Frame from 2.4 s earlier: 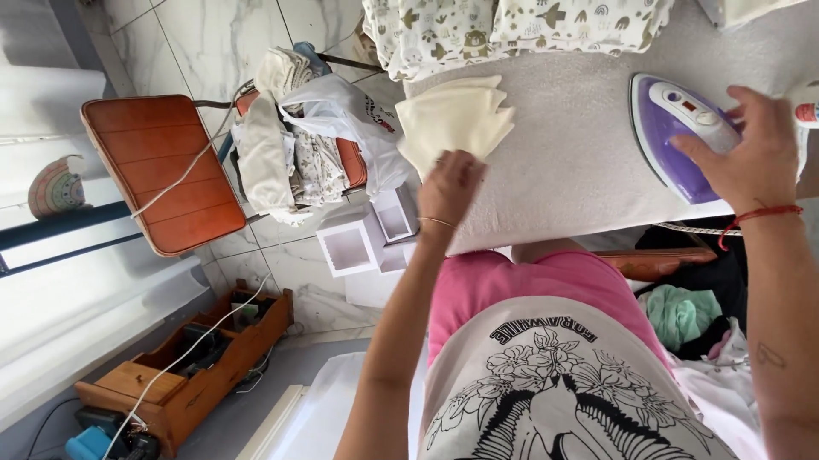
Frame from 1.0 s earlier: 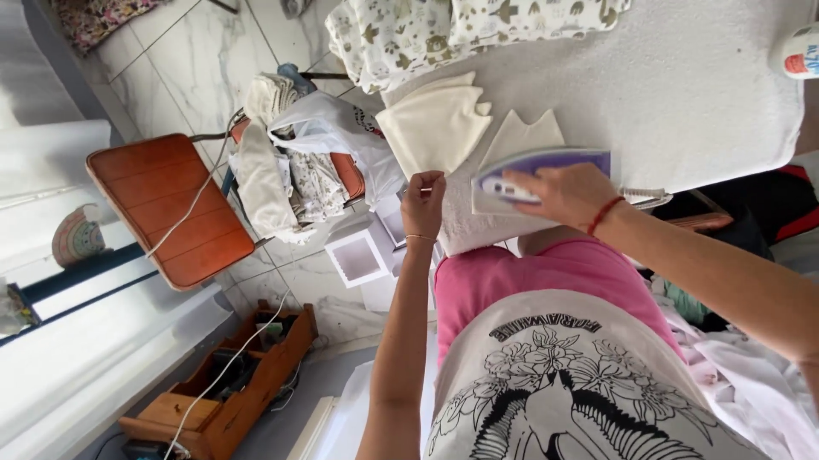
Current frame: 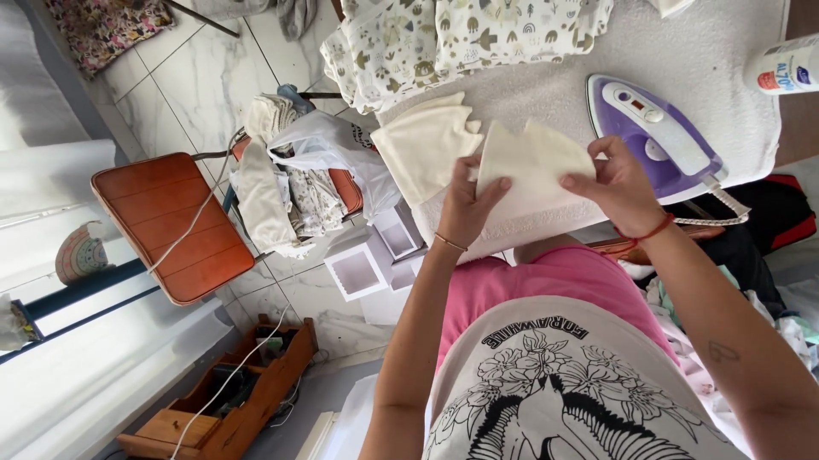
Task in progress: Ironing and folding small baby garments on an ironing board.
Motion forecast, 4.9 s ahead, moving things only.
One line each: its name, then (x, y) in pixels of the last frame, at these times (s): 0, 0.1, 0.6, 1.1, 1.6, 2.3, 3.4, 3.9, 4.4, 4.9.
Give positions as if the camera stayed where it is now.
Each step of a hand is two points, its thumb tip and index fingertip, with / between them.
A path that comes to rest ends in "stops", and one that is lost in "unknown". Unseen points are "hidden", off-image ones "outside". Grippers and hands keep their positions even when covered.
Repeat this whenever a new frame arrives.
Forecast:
purple and white iron: (653, 134) (653, 134) (653, 134) (653, 134) (559, 172) (524, 171) (626, 137) (626, 137) (626, 137) (567, 170)
cream baby hat: (535, 166) (543, 160) (719, 38) hidden hidden hidden hidden hidden hidden hidden
cream baby hat: (429, 151) (429, 151) (431, 147) (431, 138) (498, 193) (498, 193) (534, 165) (613, 159) hidden hidden
cream baby hat: hidden hidden hidden hidden (420, 146) (420, 146) (420, 146) (420, 146) (427, 142) (495, 185)
left hand: (506, 181)/(488, 168) (504, 185)/(477, 137) (442, 194)/(429, 182) (454, 177)/(446, 180) (494, 248)/(486, 245) (433, 219)/(426, 222) (499, 187)/(462, 137) (490, 183)/(486, 171) (444, 178)/(434, 181) (470, 216)/(453, 213)
right hand: (565, 181)/(589, 160) (576, 191)/(588, 126) (733, 15)/outside unknown

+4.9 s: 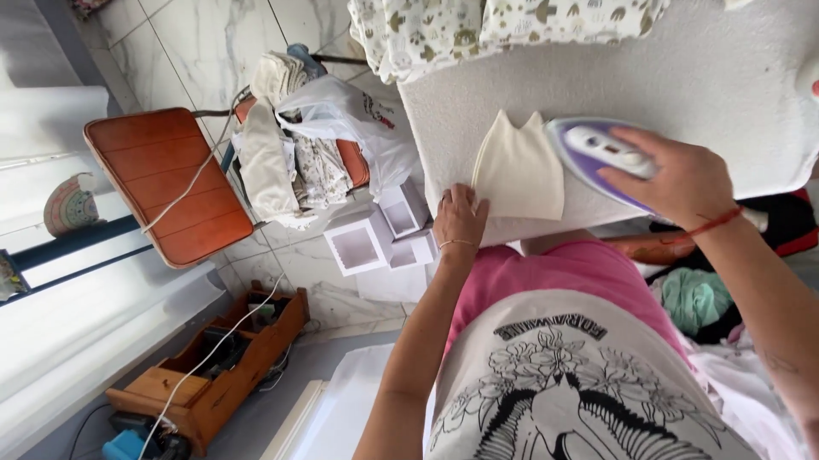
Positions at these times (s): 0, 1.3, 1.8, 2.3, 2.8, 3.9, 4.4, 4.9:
purple and white iron: (610, 160) (661, 112) stops
cream baby hat: (518, 169) (541, 166) (608, 169) hidden hidden hidden hidden hidden
cream footed baby pants: (265, 164) (265, 164) (265, 164) (265, 164) (265, 164) (307, 227) (421, 132) (485, 156)
left hand: (487, 199)/(470, 194) (533, 193)/(534, 177) (555, 186)/(544, 172) (442, 185)/(433, 167) (313, 213)/(291, 211) (124, 260)/(143, 253) (237, 181)/(231, 204) (391, 200)/(406, 201)
right hand: (600, 170)/(610, 131) (577, 183)/(613, 132) (640, 187)/(647, 158) unknown

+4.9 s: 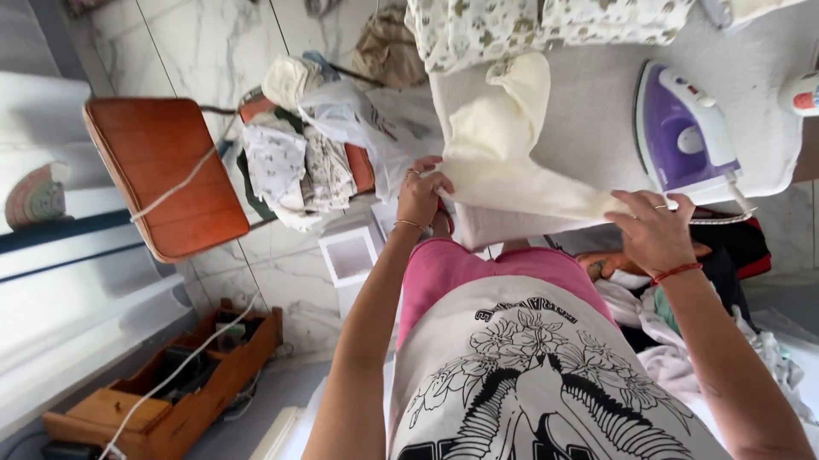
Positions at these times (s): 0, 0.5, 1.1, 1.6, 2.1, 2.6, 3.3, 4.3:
purple and white iron: (685, 128) (675, 134) (503, 181) (655, 153) (670, 100) (670, 100) (570, 163) (522, 153)
cream footed baby pants: (512, 160) (519, 179) (510, 147) (513, 169) (491, 206) (520, 154) (510, 146) (486, 145)
left hand: (429, 191)/(447, 191) (470, 158)/(452, 160) (443, 149)/(435, 155) (452, 137)/(439, 140) (446, 235)/(440, 227) (488, 95)/(483, 92) (487, 89)/(487, 78) (421, 169)/(421, 182)
right hand: (633, 223)/(609, 222) (672, 129)/(694, 99) (487, 201)/(477, 176) (650, 151)/(674, 118) (522, 193)/(509, 182) (621, 218)/(630, 193) (573, 179)/(583, 150) (521, 175)/(505, 149)

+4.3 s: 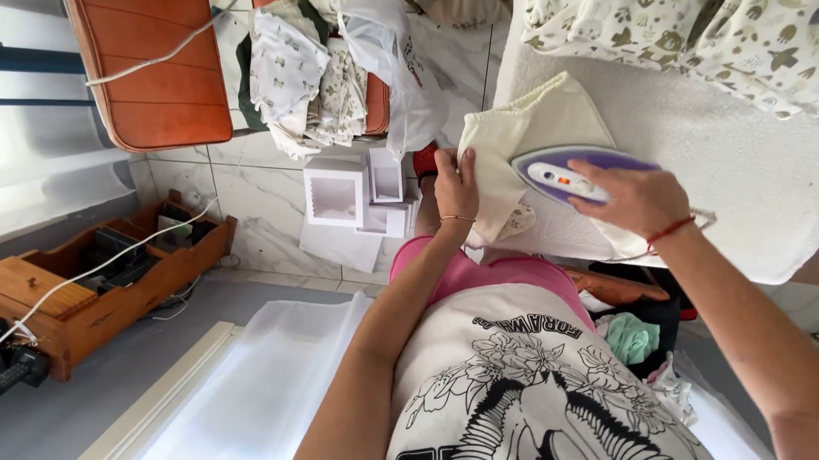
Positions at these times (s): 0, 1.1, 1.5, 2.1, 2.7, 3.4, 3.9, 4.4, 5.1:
purple and white iron: (582, 176) (749, 186) stops
cream footed baby pants: (531, 141) (688, 231) (757, 243) (640, 221) (616, 185) (623, 176) outside hidden hidden
white bow-print baby hat: (285, 66) (285, 66) (285, 66) (285, 66) (285, 66) (285, 66) (285, 66) (281, 56) (388, 107)
left hand: (467, 152)/(459, 163) (642, 234)/(655, 210) (642, 254)/(612, 183) (574, 173)/(593, 186) (601, 201)/(584, 167) (595, 207)/(594, 173) (614, 13)/outside (306, 105)/(297, 69) (358, 119)/(358, 94)
right hand: (571, 198)/(566, 165) (649, 257)/(731, 180) (726, 231)/outside (617, 253)/(643, 214) (641, 241)/(652, 226) (661, 231)/(646, 192) (680, 32)/(689, 18) unknown

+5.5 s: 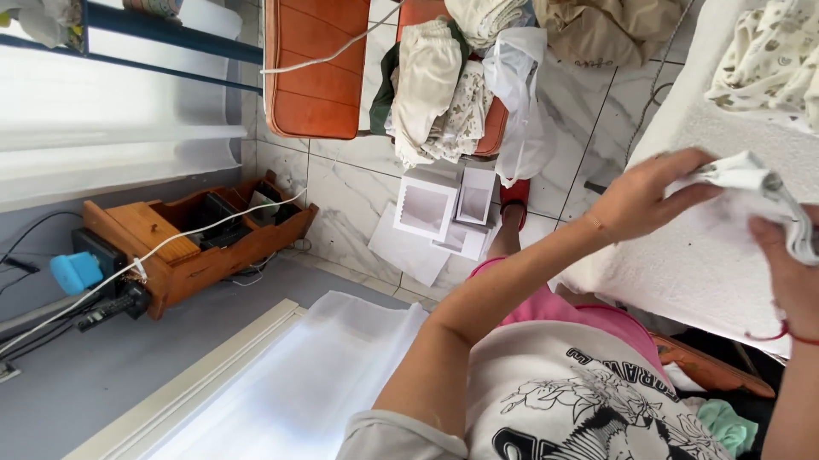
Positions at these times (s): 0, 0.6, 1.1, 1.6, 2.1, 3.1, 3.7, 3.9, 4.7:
white bow-print baby hat: (755, 194) (730, 197) outside outside outside outside outside outside outside
white bow-print baby hat: (755, 194) (722, 187) (700, 183) stops
left hand: (702, 191)/(708, 174) (657, 221)/(665, 216) outside outside (807, 203)/(806, 207) (760, 226)/(749, 224) outside outside (767, 341)/(778, 344)
right hand: (749, 218)/(772, 209) outside outside outside outside (800, 336)/outside outside outside outside

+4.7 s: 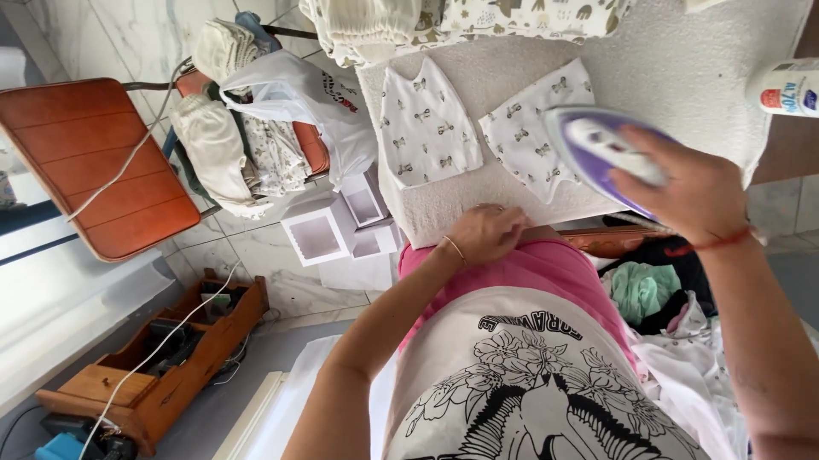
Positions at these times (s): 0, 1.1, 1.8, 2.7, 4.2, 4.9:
purple and white iron: (614, 153) (526, 136) (632, 136) (670, 146) (670, 146) hidden
white bow-print baby hat: (535, 130) (535, 130) (535, 130) (527, 159) (672, 390) hidden
white bow-print baby hat: (426, 125) (426, 125) (426, 125) (426, 125) (673, 392) hidden
left hand: (519, 228)/(526, 225) (461, 108)/(463, 105) (493, 127)/(483, 126) (486, 165)/(502, 147) (517, 283)/(514, 275) (356, 223)/(358, 215)
right hand: (615, 168)/(625, 126) (521, 154)/(537, 115) (657, 127)/(679, 100) (551, 150)/(557, 133) (675, 429)/(711, 431) (345, 262)/(331, 246)

